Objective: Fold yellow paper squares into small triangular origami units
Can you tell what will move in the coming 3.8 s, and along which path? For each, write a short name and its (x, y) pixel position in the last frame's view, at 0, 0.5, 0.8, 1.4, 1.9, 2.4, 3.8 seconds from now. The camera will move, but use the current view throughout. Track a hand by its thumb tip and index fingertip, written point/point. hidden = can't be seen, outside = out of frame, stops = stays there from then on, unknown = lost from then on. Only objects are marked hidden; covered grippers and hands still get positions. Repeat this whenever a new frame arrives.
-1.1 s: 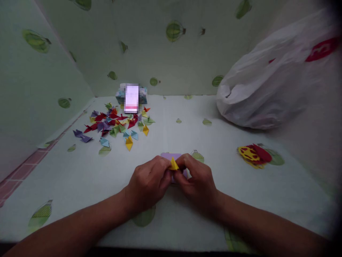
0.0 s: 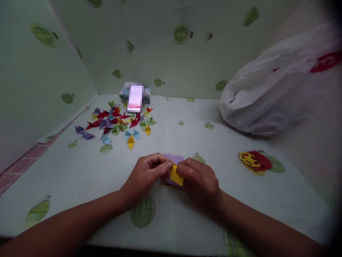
folded yellow origami paper: (176, 175) (178, 176) (176, 176) (176, 177) (175, 171) (172, 165) (177, 176)
left hand: (173, 163)/(174, 170) (174, 165)/(172, 172) (174, 165)/(170, 172) (175, 166)/(169, 172) (172, 162)/(169, 165) (168, 158)/(167, 164) (172, 175)/(173, 174)
right hand: (179, 171)/(173, 175) (177, 171)/(173, 171) (177, 174)/(171, 171) (176, 173)/(167, 166) (181, 165)/(175, 166) (177, 162)/(177, 156) (179, 165)/(173, 151)

